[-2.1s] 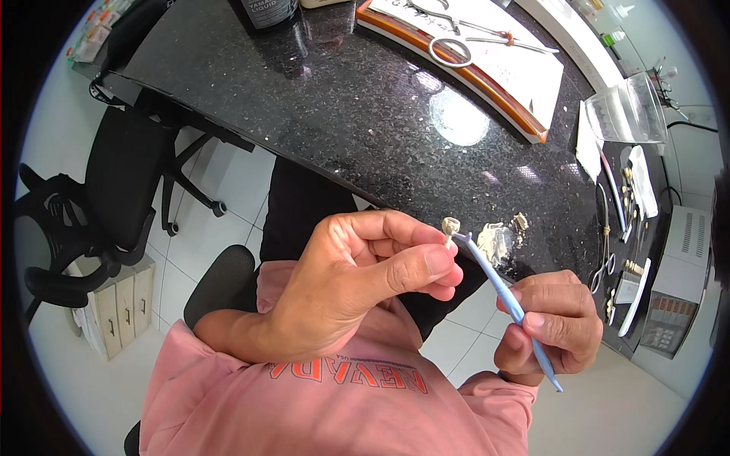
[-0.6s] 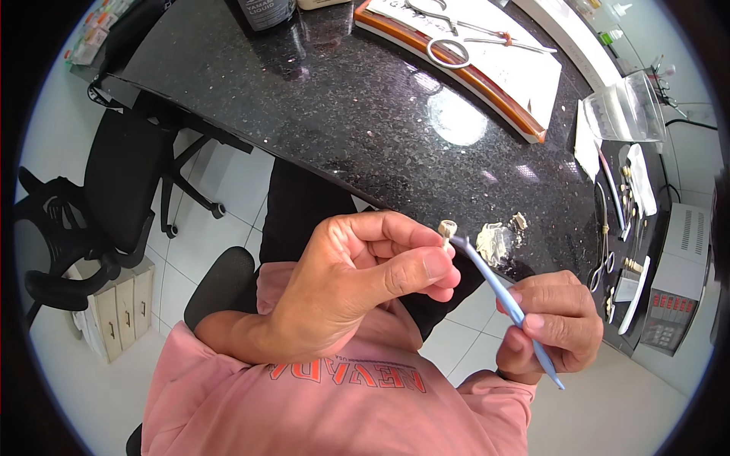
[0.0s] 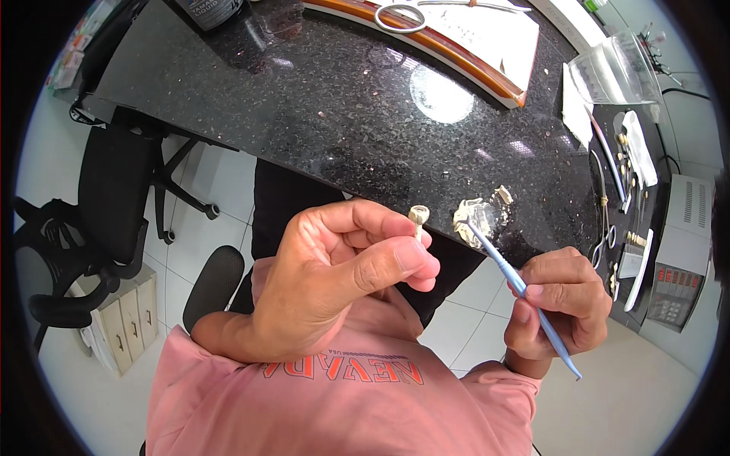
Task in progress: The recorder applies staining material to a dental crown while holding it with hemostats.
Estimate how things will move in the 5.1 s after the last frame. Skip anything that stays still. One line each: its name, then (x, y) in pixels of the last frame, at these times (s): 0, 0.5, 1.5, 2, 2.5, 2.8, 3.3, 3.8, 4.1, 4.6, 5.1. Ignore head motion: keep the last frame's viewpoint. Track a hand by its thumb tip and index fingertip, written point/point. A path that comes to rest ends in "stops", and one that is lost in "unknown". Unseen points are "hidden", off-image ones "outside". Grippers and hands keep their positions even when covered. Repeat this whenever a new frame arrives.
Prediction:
cream dental crown on a peg: (419, 215) (421, 208) (423, 207) (421, 211) (427, 214) (428, 212) (429, 212) (427, 212) (430, 214) (433, 220) (436, 221)
light blue applicator tool: (525, 292) (512, 292) (510, 290) (532, 292) (522, 292) (528, 302) (509, 294) (507, 295) (505, 297) (539, 294) (522, 295)
right hand: (516, 294)/(537, 288) (501, 324)/(537, 299) (496, 327)/(532, 299) (522, 285)/(547, 289) (512, 282)/(537, 287) (504, 312)/(539, 301) (494, 322)/(527, 302) (494, 325)/(528, 305) (488, 318)/(526, 303) (525, 302)/(557, 296) (511, 293)/(539, 290)

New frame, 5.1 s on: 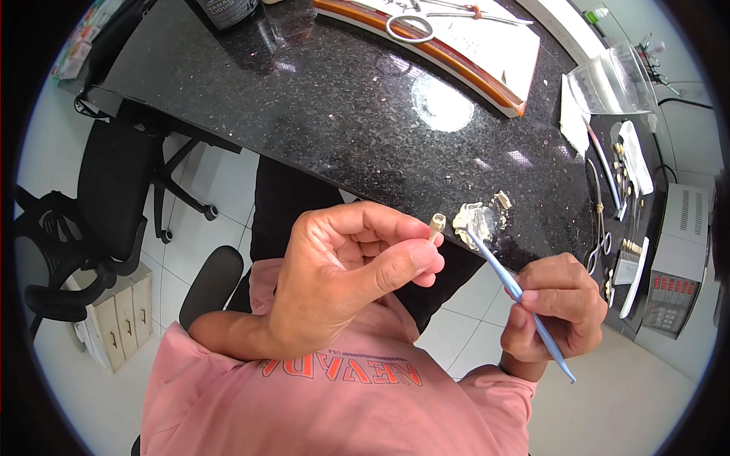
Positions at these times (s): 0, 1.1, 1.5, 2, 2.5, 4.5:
left hand: (422, 250)/(420, 235) (417, 233)/(424, 235) (417, 236)/(426, 240) (414, 228)/(420, 234) (418, 238)/(434, 233) unknown
right hand: (509, 294)/(536, 292) (497, 326)/(529, 303) (496, 324)/(528, 301) (510, 288)/(536, 292) (509, 283)/(535, 287) (498, 320)/(533, 300)

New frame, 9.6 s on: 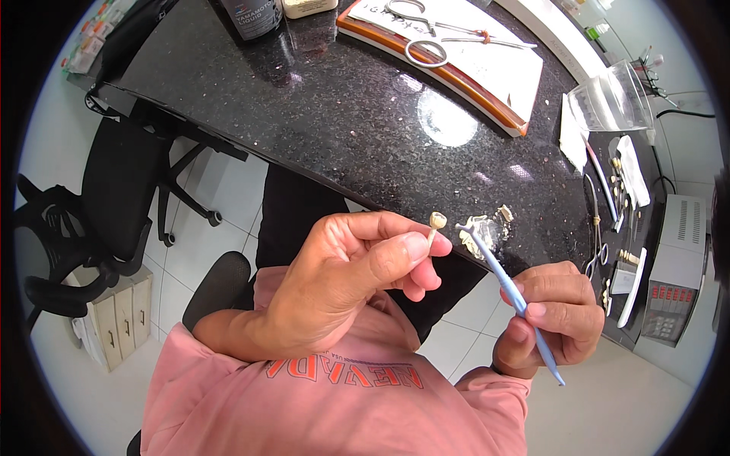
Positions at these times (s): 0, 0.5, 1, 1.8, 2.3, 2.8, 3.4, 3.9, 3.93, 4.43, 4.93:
cream dental crown on a peg: (437, 221) (439, 222) (438, 223) (431, 224) (430, 251) (430, 256) (431, 252) (439, 251) (439, 252) (439, 252) hidden
light blue applicator tool: (518, 302) (509, 299) (508, 302) (506, 300) (542, 298) (533, 302) (528, 301) (517, 310) stops
left hand: (415, 235)/(434, 249) (418, 235)/(434, 252) (418, 236)/(434, 253) (412, 236)/(430, 260) (416, 259)/(422, 247) (416, 256)/(417, 240) (419, 255)/(420, 240) stops
right hand: (499, 318)/(535, 303) (488, 315)/(526, 302) (492, 316)/(529, 302) (487, 315)/(522, 301) (533, 300)/(559, 294) (523, 300)/(544, 296) (523, 305)/(543, 297) (505, 319)/(532, 308) (504, 320)/(531, 308) (501, 312)/(527, 304) (500, 312)/(527, 306)

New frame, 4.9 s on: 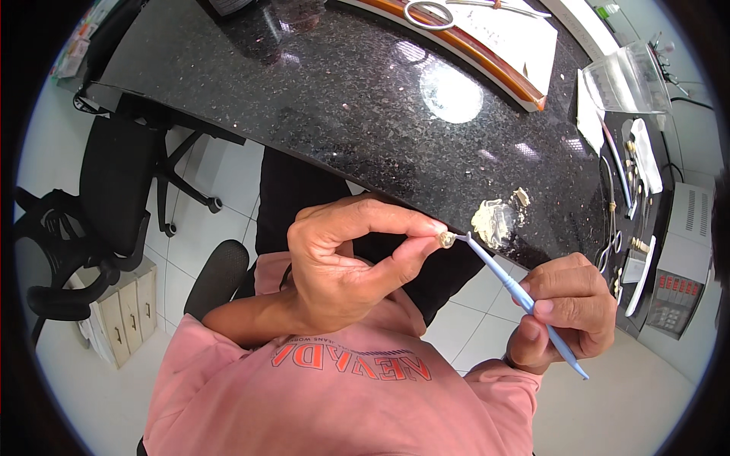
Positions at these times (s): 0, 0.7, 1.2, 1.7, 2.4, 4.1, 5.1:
light blue applicator tool: (528, 302) (523, 304) (525, 304) (520, 303) (540, 290) (523, 305) (546, 293)
right hand: (511, 307)/(541, 301) (510, 310)/(540, 300) (510, 307)/(541, 301) (504, 316)/(537, 303) (527, 285)/(552, 287) (512, 311)/(541, 302) (535, 293)/(561, 291)

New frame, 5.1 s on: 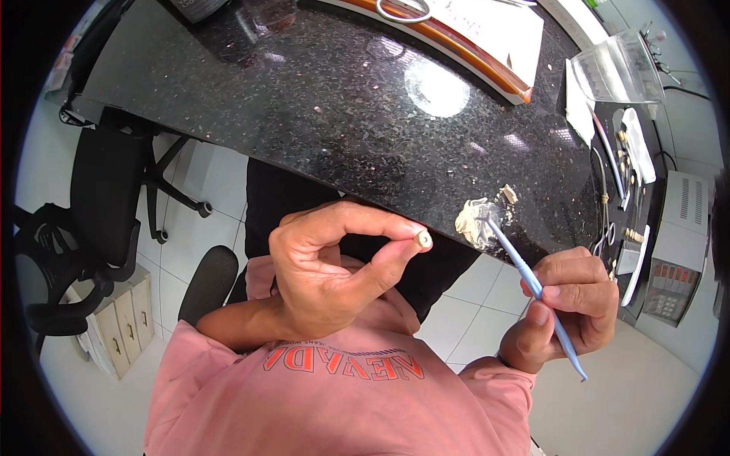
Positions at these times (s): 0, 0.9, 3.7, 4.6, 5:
light blue applicator tool: (538, 292) (529, 295) (515, 299) (531, 296) (530, 296)
right hand: (527, 292)/(553, 290) (523, 292)/(547, 290) (501, 305)/(530, 297) (522, 293)/(548, 294) (520, 293)/(547, 292)

